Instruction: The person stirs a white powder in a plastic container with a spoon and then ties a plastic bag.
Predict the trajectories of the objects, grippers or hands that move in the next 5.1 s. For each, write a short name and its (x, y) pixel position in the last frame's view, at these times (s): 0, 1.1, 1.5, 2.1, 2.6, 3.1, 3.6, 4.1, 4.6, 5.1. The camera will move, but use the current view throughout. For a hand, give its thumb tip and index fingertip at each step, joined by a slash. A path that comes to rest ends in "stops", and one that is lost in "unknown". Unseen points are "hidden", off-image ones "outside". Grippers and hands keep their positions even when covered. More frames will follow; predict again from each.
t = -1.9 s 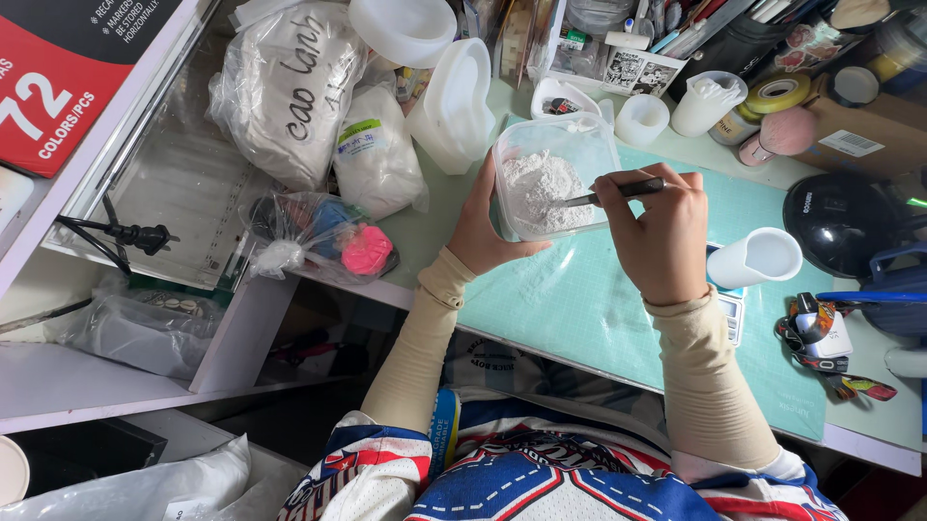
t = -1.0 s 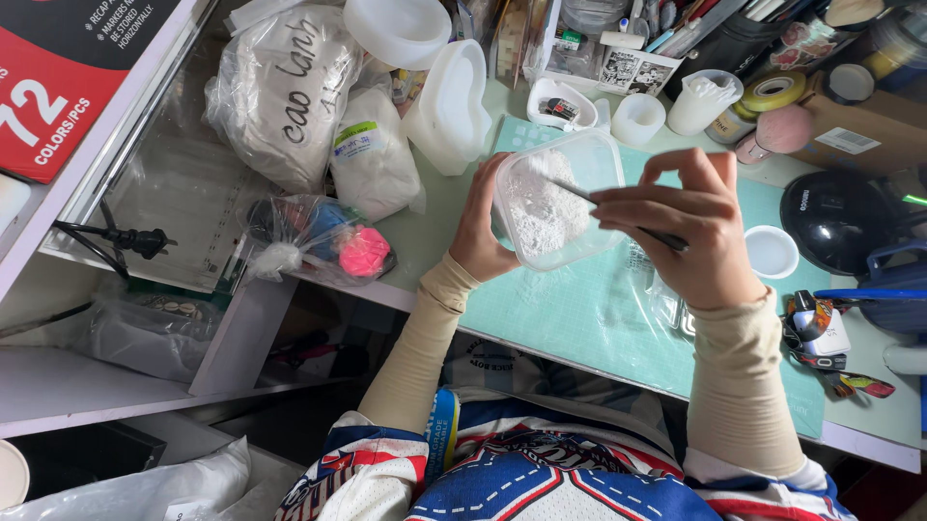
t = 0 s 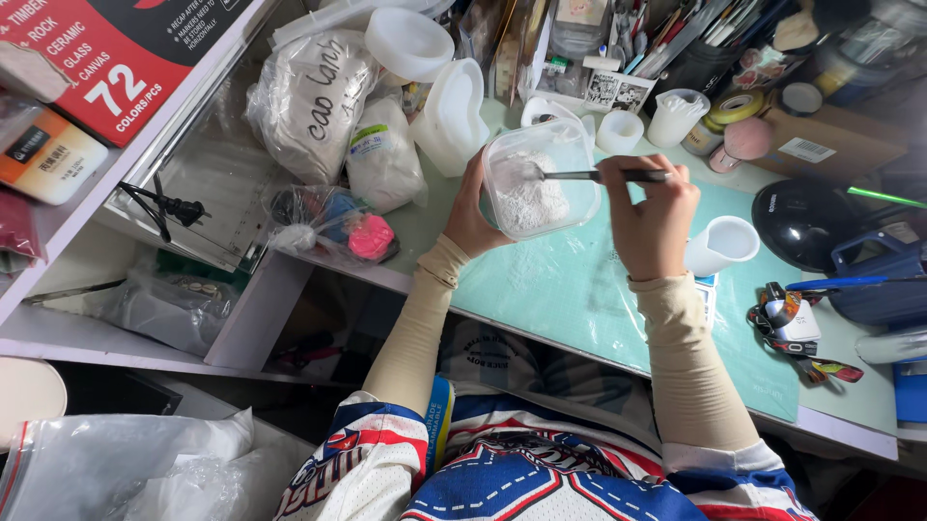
clear plastic container of white powder: (539, 178) (537, 179) (536, 178) (541, 177) (534, 170) (520, 187) (502, 175) (492, 177) stops
metal spoon: (587, 175) (575, 165) (582, 190) (582, 166) (571, 186) (582, 183) (536, 174) (554, 162) stops
plastic bag of powder marked "cao lanh": (313, 104) (313, 104) (313, 104) (313, 104) (313, 104) (313, 104) (313, 104) (313, 104) (325, 74) (321, 40)
left hand: (532, 232)/(491, 141) (531, 234)/(495, 144) (534, 234)/(491, 140) (533, 230)/(493, 139) (529, 227)/(490, 137) (513, 234)/(491, 142) (497, 232)/(461, 140) (277, 64)/(242, 49) (305, 40)/(302, 65) (290, 3)/(288, 45)
right hand: (606, 165)/(603, 163) (564, 168)/(567, 165) (590, 175)/(589, 188) (594, 170)/(598, 161) (570, 189)/(571, 176) (594, 183)/(601, 163) (534, 165)/(546, 135) (516, 184)/(553, 123) (360, 118)/(347, 125) (330, 91)/(286, 104)

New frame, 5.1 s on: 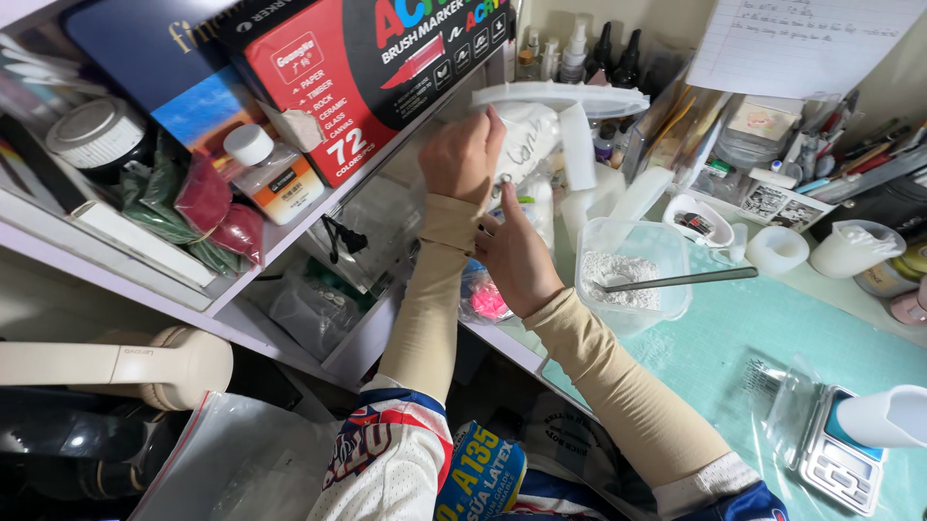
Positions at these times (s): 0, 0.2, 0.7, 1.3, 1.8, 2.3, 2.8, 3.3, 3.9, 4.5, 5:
plastic bag of powder marked "cao lanh": (519, 149) (509, 152) (476, 162) (568, 222) (830, 501) (713, 375) (745, 369) (715, 382) (714, 387) (717, 395) (708, 385)
round white silicone mold: (577, 146) (577, 146) (556, 160) (586, 187) stops
left hand: (497, 112)/(484, 142) (474, 95)/(464, 119) (414, 60)/(411, 104) (433, 104)/(422, 190) (841, 442)/(793, 466) (762, 389)/(735, 402) (729, 389)/(739, 371) (700, 408)/(702, 388) (709, 401)/(707, 384) (703, 405)/(697, 385) (696, 407)/(693, 384)
right hand: (510, 186)/(465, 184) (484, 227)/(482, 192) (537, 208)/(543, 162) (776, 235)/(776, 187) outside/(726, 495) (723, 411)/(703, 374) (762, 430)/(756, 414) (733, 428)/(737, 383) (715, 421)/(717, 398) (721, 422)/(727, 396) (698, 430)/(713, 403)

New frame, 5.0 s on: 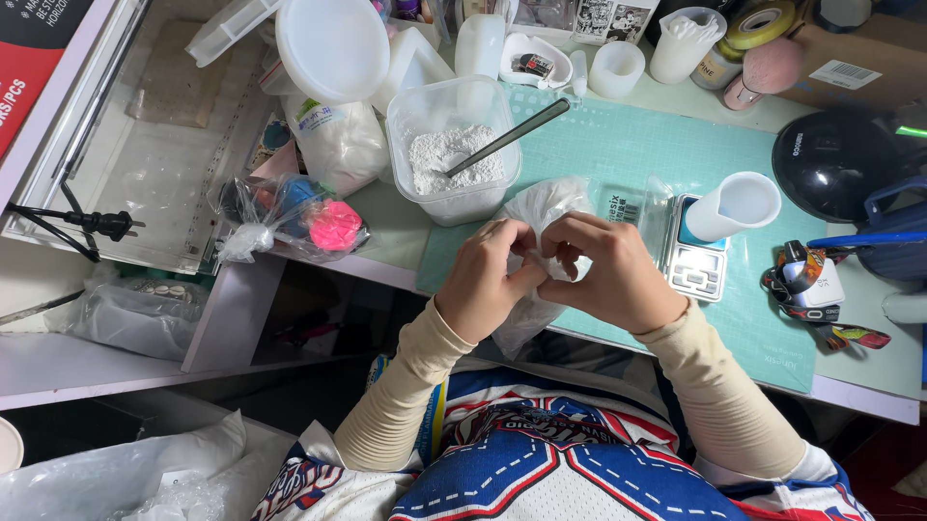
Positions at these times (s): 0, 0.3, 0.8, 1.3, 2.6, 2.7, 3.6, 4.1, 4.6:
plastic bag of powder marked "cao lanh": (542, 239) (539, 245) (537, 246) (534, 249) (541, 243) (539, 245) (530, 263) (535, 244) (535, 249)
left hand: (536, 265)/(531, 242) (530, 277)/(516, 262) (534, 266)/(521, 254) (517, 264)/(510, 246) (516, 284)/(507, 263) (514, 285)/(503, 268) (481, 249)/(490, 246) (517, 261)/(523, 244) (534, 286)/(519, 257)
right hand: (545, 286)/(550, 255) (546, 275)/(544, 254) (541, 288)/(538, 257) (537, 289)/(536, 256) (531, 283)/(530, 266) (538, 281)/(535, 269) (544, 282)/(550, 258) (547, 280)/(538, 254) (545, 288)/(537, 267)

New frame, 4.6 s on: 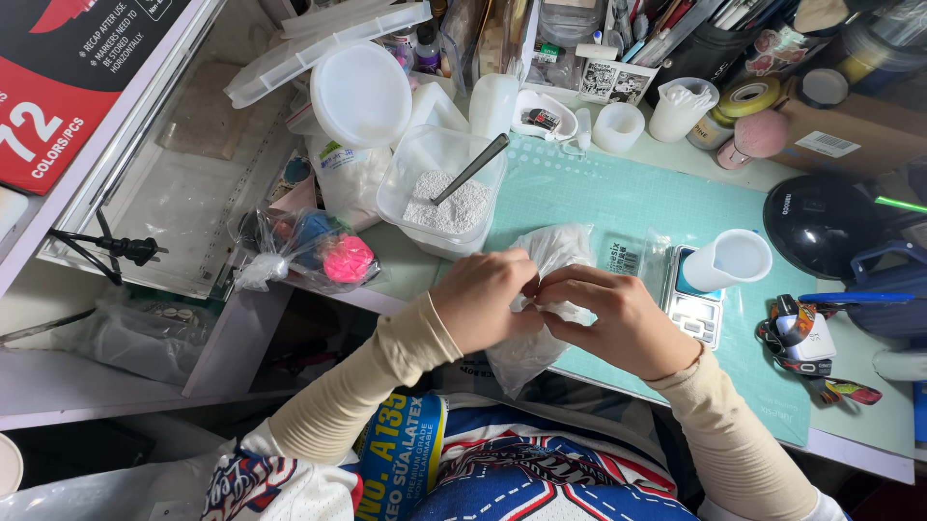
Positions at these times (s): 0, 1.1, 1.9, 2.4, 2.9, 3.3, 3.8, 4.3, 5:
left hand: (537, 321)/(524, 293) (520, 319)/(525, 302) (525, 327)/(521, 305) (521, 327)/(520, 302) (535, 339)/(518, 311) (526, 327)/(521, 310) (524, 314)/(522, 300) (535, 334)/(521, 308) (522, 320)/(514, 310)
right hand: (548, 324)/(540, 303) (544, 318)/(534, 301) (537, 335)/(533, 312) (536, 324)/(524, 303) (537, 335)/(539, 313) (537, 333)/(536, 311) (560, 322)/(550, 306) (525, 329)/(541, 316) (543, 330)/(540, 311)

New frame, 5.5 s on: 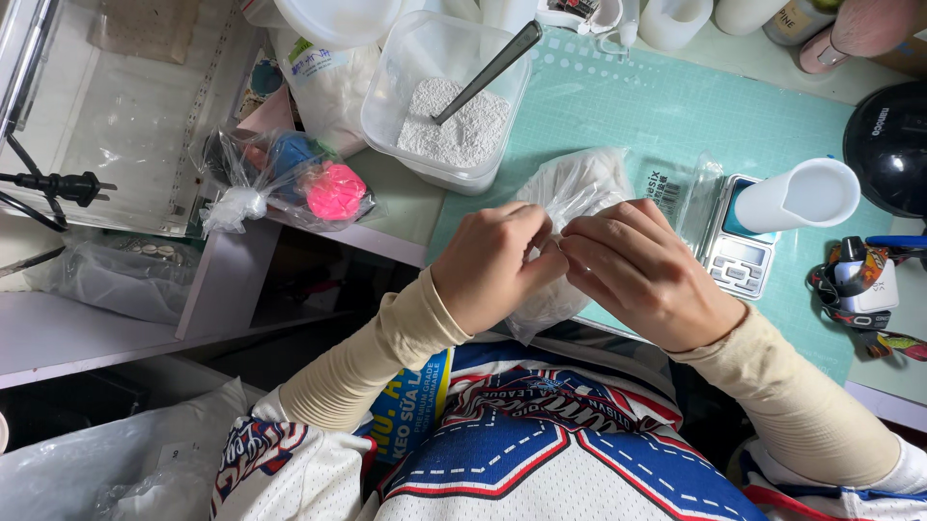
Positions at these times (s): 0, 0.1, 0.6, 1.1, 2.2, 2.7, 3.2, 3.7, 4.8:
left hand: (559, 254)/(538, 245) (559, 250)/(540, 242) (535, 252)/(540, 232) (534, 263)/(533, 254) (563, 261)/(560, 247) (569, 263)/(562, 247) (558, 260)/(562, 240) (553, 268)/(557, 250) (586, 256)/(586, 211)
right hand: (571, 278)/(569, 245) (570, 278)/(571, 244) (586, 267)/(582, 238) (577, 271)/(568, 235) (620, 254)/(605, 227) (604, 265)/(588, 272) (592, 257)/(590, 243) (595, 270)/(601, 254) (624, 238)/(622, 224)

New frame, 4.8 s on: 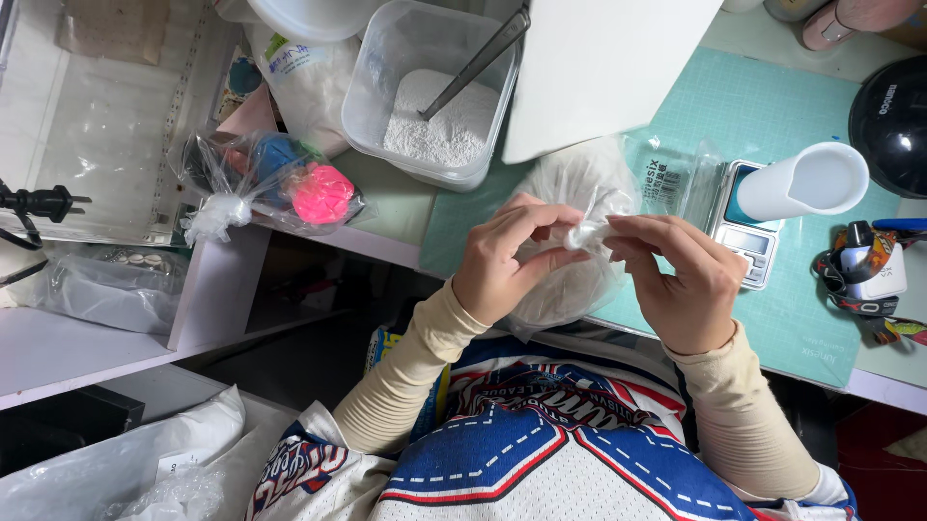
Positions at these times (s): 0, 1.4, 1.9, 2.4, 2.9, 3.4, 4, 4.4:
plastic bag of powder marked "cao lanh": (574, 229) (569, 227) (566, 226) (572, 217) (569, 213) stops
left hand: (581, 254)/(580, 208) (568, 241)/(557, 233) (533, 264)/(541, 251) (539, 276)/(540, 251) (551, 280)/(543, 251) (560, 275)/(539, 251) (553, 267)/(537, 240) (557, 280)/(535, 244)
right hand: (620, 234)/(617, 220) (591, 241)/(590, 238) (572, 277)/(575, 258) (564, 287)/(557, 262) (566, 289)/(562, 268) (566, 285)/(566, 256) (569, 279)/(559, 253) (566, 270)/(569, 254)

